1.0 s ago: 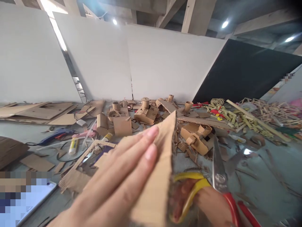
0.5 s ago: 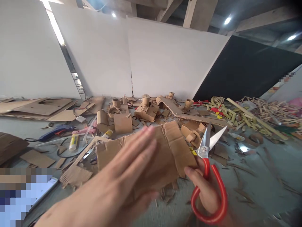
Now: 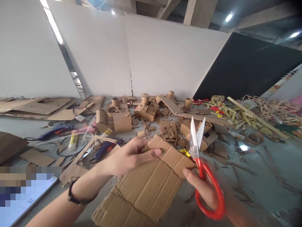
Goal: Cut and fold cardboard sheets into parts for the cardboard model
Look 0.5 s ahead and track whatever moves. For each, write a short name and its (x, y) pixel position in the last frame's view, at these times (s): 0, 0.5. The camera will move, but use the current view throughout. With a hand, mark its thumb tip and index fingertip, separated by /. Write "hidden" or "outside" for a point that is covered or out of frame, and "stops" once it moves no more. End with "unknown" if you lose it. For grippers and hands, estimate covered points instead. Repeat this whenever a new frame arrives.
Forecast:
creased cardboard sheet: (144, 186) (127, 179)
red and yellow scissors: (197, 161) (199, 176)
left hand: (165, 151)/(161, 160) (146, 140)/(143, 152)
right hand: (183, 167)/(180, 166) (194, 183)/(198, 183)

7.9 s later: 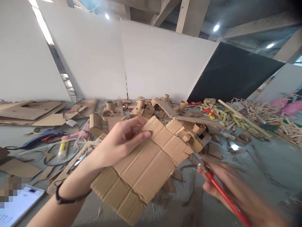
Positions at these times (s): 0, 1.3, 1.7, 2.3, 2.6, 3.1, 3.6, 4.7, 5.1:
creased cardboard sheet: (142, 167) (137, 167) (141, 168) (142, 166) (144, 167) (146, 168) (149, 178) (153, 182) (151, 175)
red and yellow scissors: (205, 170) hidden hidden (205, 173) (205, 174) (207, 173) (210, 180) (205, 181) (210, 169)
left hand: (153, 134)/(148, 136) (149, 134)/(144, 137) (152, 138)/(148, 141) (152, 139)/(149, 142) (152, 140)/(149, 143) (153, 140)/(149, 142) (160, 145)/(153, 150) (163, 152)/(154, 156) (162, 145)/(155, 150)

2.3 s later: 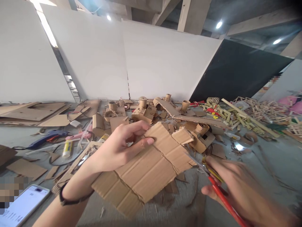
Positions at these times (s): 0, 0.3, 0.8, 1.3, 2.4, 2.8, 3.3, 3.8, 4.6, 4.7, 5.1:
creased cardboard sheet: (144, 168) (146, 169) (148, 170) (151, 180) (155, 184) (153, 177) (195, 170) (189, 179) (156, 156) (155, 156) (149, 155)
red and yellow scissors: (209, 175) (209, 176) (211, 175) (214, 182) (209, 183) (214, 171) (233, 172) (241, 161) (204, 178) (202, 177) (202, 179)
left hand: (154, 140)/(150, 143) (154, 141)/(151, 144) (155, 141)/(151, 143) (162, 146)/(155, 151) (166, 153)/(156, 157) (164, 146)/(157, 152) (180, 185)/(194, 177) (182, 168)/(174, 134) (151, 149)/(149, 146) (151, 148)/(149, 146) (149, 143)/(146, 143)
right hand: (199, 182)/(208, 177) (199, 183)/(212, 182) (200, 184)/(218, 183) (200, 188)/(215, 187) (198, 192)/(203, 192) (201, 181)/(212, 185) (211, 180)/(190, 167) (215, 160)/(194, 158) (195, 187)/(202, 184) (195, 185)/(202, 185) (189, 182)/(205, 189)

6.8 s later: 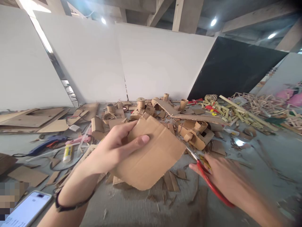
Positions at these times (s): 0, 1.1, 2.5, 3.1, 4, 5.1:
creased cardboard sheet: (147, 153) (193, 170) (155, 226) outside (188, 206) (198, 191)
red and yellow scissors: (200, 164) hidden (197, 187) stops
boxy cardboard model with square opening: (121, 181) (121, 181) (121, 181) (121, 181) (137, 172) (159, 152)
left hand: (152, 138)/(148, 140) (189, 200)/(176, 156) (143, 198)/(156, 194) outside/(145, 211) (137, 181)/(135, 158) (158, 164)/(160, 162)
right hand: (193, 163)/(208, 174) (204, 192)/(200, 188) outside/(161, 215) outside/(160, 215) (204, 226)/(189, 200) (208, 201)/(191, 185)

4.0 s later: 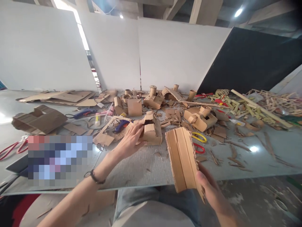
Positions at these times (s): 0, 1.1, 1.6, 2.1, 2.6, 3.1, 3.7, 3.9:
creased cardboard sheet: (185, 161) (194, 148) (169, 171) (166, 159) (166, 163) (166, 173) (167, 157) (166, 154)
boxy cardboard model with square opening: (149, 131) (166, 123) stops
left hand: (148, 141)/(147, 126) (164, 132)/(166, 132) (157, 152)/(160, 151) (158, 151)/(146, 155) (157, 151)/(153, 149) (150, 155)/(148, 157) (157, 142)/(158, 146) (156, 139)/(156, 143)
right hand: (196, 170)/(187, 159) (200, 151)/(189, 147) (174, 158)/(176, 161) (183, 146)/(181, 143) (175, 149)/(172, 152) (174, 155)/(173, 159) (183, 137)/(181, 140) (193, 144)/(196, 141)

